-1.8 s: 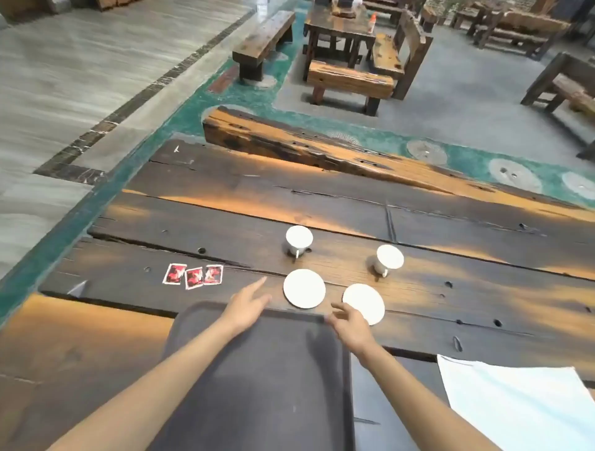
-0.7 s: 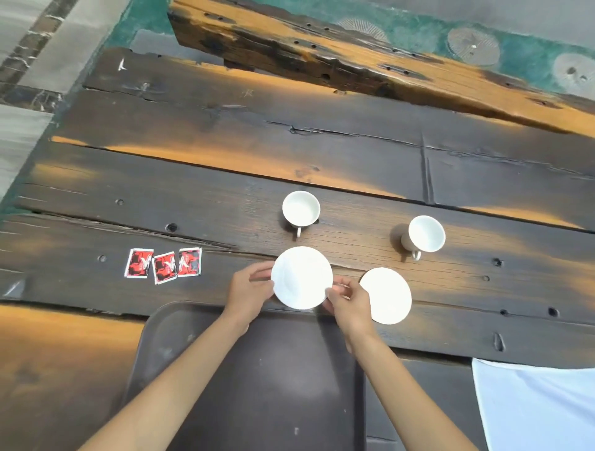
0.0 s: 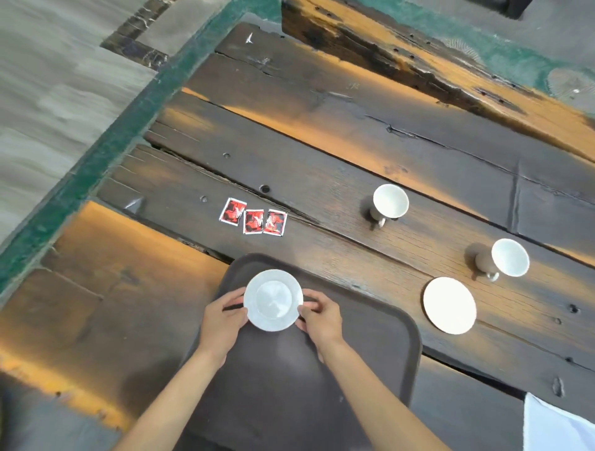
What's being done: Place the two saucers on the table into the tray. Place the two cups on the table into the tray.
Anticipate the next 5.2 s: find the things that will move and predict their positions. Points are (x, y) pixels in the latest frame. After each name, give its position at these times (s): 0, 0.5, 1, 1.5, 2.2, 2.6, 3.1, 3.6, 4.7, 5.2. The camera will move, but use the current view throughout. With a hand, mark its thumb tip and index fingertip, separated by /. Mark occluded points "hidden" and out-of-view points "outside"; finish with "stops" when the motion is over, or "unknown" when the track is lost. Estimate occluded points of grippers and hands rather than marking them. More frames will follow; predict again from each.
white saucer: (449, 305) (449, 305) (449, 305) (449, 305) (443, 304) (370, 320) (339, 328) stops
white cup: (390, 203) (390, 203) (390, 203) (390, 203) (390, 203) (390, 203) (390, 203) (390, 203) (384, 204) (343, 226)
white cup: (507, 259) (507, 259) (507, 259) (507, 259) (507, 259) (507, 259) (507, 259) (507, 259) (504, 260) (496, 273)
left hand: (250, 311)/(252, 289) (240, 302)/(242, 285) (371, 289)/(378, 274) (432, 292)/(428, 276) (421, 300)/(429, 282) (346, 328)/(359, 306) (318, 331)/(330, 314) (333, 296)/(334, 285) (396, 221)/(378, 191) (358, 245)/(337, 210)
right hand: (302, 311)/(298, 295) (303, 304)/(305, 291) (448, 325)/(442, 316) (485, 324)/(478, 315) (471, 326)/(472, 312) (400, 336)/(394, 322) (370, 344)/(364, 329) (392, 320)/(388, 311) (477, 254)/(514, 262) (465, 270)/(505, 266)

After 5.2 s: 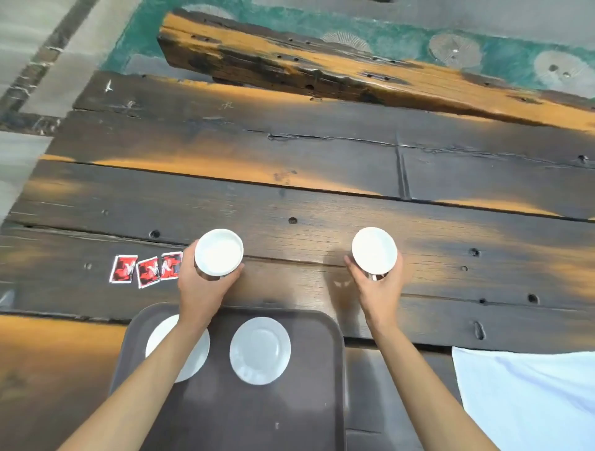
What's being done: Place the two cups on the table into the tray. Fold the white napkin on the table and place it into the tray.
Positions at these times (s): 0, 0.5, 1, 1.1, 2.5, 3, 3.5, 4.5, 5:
white cup: (218, 254) (161, 345) (166, 360) (165, 361) (170, 362) stops
white cup: (374, 252) (277, 334) (257, 351) (257, 351) (261, 355) stops
white cloth napkin: (530, 398) (530, 398) (530, 398) (530, 398) (530, 398) (514, 420) (528, 424) (582, 345) (537, 314)
left hand: (242, 267)/(208, 240) (193, 355)/(153, 328) (195, 372)/(152, 344) (195, 373)/(151, 340) outside outside outside outside outside
right hand: (346, 259)/(382, 242) (257, 356)/(282, 317) (243, 377)/(261, 334) (241, 378)/(264, 333) outside outside outside outside outside

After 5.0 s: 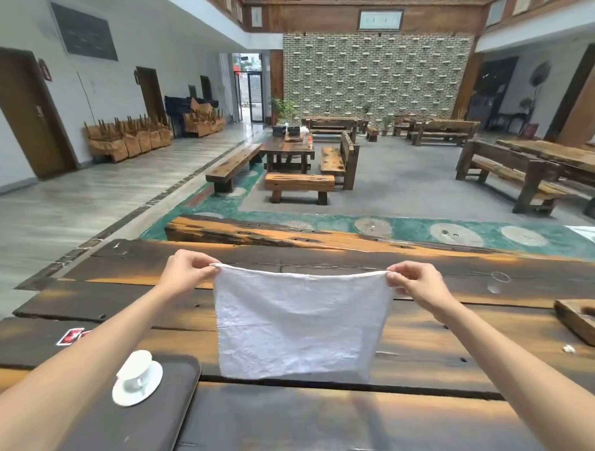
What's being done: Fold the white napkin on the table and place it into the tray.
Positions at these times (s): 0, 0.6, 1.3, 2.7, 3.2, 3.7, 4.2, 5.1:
white cloth napkin: (299, 324) (282, 432) outside outside outside (310, 366) (313, 299) (295, 313)
left hand: (220, 270)/(220, 269) outside (185, 450)/(185, 449) outside (325, 421)/(335, 413) (292, 304)/(291, 303) (277, 267)/(281, 264) (257, 295)/(258, 295)
right hand: (390, 277)/(388, 276) outside (357, 435)/(359, 431) outside outside/(341, 447) (349, 321)/(354, 325) (349, 275)/(349, 278) (327, 305)/(326, 305)

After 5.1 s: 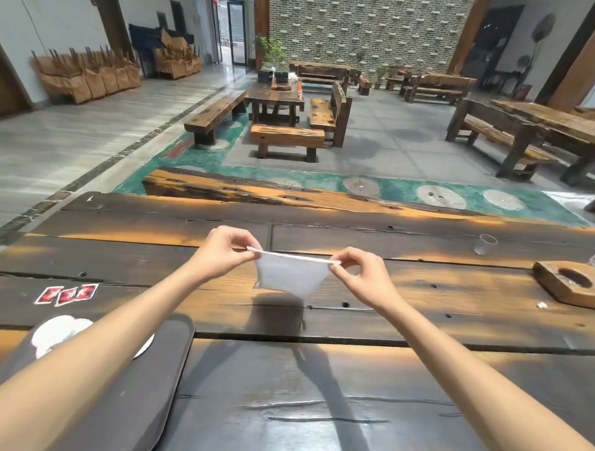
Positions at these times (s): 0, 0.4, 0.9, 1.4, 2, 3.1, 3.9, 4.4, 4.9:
white cloth napkin: (291, 272) (275, 385) (274, 401) (270, 398) (270, 401) (263, 415) (259, 435) stops
left hand: (258, 256)/(259, 256) (234, 447)/outside (241, 374)/(243, 372) (238, 367)/(239, 360) (259, 385)/(256, 367) outside (222, 423)/(228, 425) (228, 435)/(227, 419) (257, 441)/(251, 414)
right hand: (332, 267)/(332, 267) (323, 444)/(319, 445) (311, 365)/(309, 359) (302, 356)/(298, 353) (287, 391)/(290, 366) outside/(296, 450) (288, 406)/(291, 396) (290, 412)/(292, 397) (267, 432)/(267, 405)

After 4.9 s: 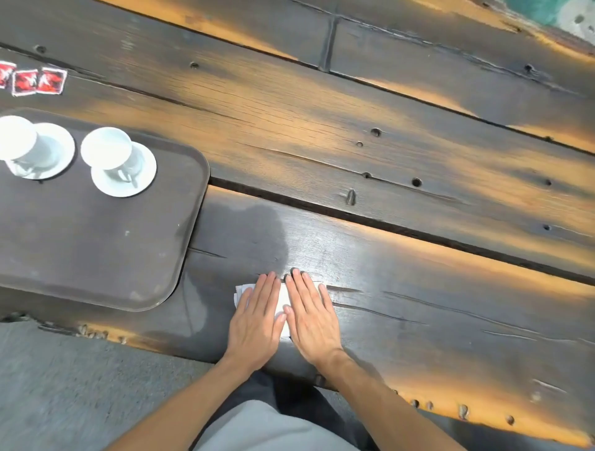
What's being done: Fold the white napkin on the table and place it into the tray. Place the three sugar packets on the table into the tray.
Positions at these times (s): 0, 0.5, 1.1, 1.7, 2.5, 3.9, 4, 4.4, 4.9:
white cloth napkin: (283, 310) (282, 310) (282, 319) (238, 319) (52, 245) (27, 233) stops
red sugar packet: (5, 74) (5, 74) (5, 74) (5, 74) (5, 74) (2, 72) (8, 77) outside outside
left hand: (279, 312)/(275, 282) (282, 309)/(272, 277) (261, 319)/(252, 311) (188, 316)/(187, 325) outside outside outside outside outside
right hand: (291, 306)/(293, 278) (290, 309)/(295, 278) (309, 320)/(315, 311) (282, 318)/(280, 323) (67, 229)/(72, 244) outside/(1, 50) outside/(7, 57) outside (24, 76)/(33, 57)

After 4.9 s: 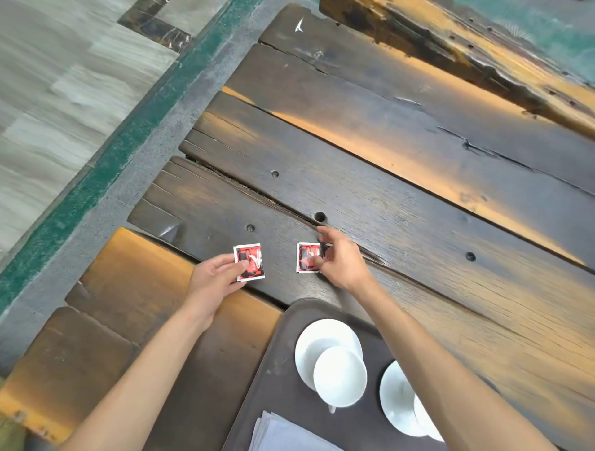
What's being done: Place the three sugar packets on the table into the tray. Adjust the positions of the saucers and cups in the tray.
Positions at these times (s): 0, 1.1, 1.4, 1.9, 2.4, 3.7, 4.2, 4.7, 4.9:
red sugar packet: (248, 262) (264, 282) (257, 280) (263, 277) (265, 279) outside outside outside outside
red sugar packet: (310, 258) (276, 284) (270, 279) (276, 276) (278, 278) outside outside outside outside
red sugar packet: (338, 258) (338, 258) (331, 258) (331, 259) (334, 274) outside outside outside outside
left hand: (246, 264)/(249, 258) (271, 287)/(272, 276) (264, 284)/(264, 274) (271, 281)/(272, 273) (273, 284)/(272, 275) outside outside outside/(394, 435) (441, 439)/(392, 387)
right hand: (315, 258)/(319, 231) (281, 279)/(298, 248) (328, 261)/(336, 254) (320, 269)/(348, 243) (327, 269)/(342, 264) outside outside outside outside/(488, 436)

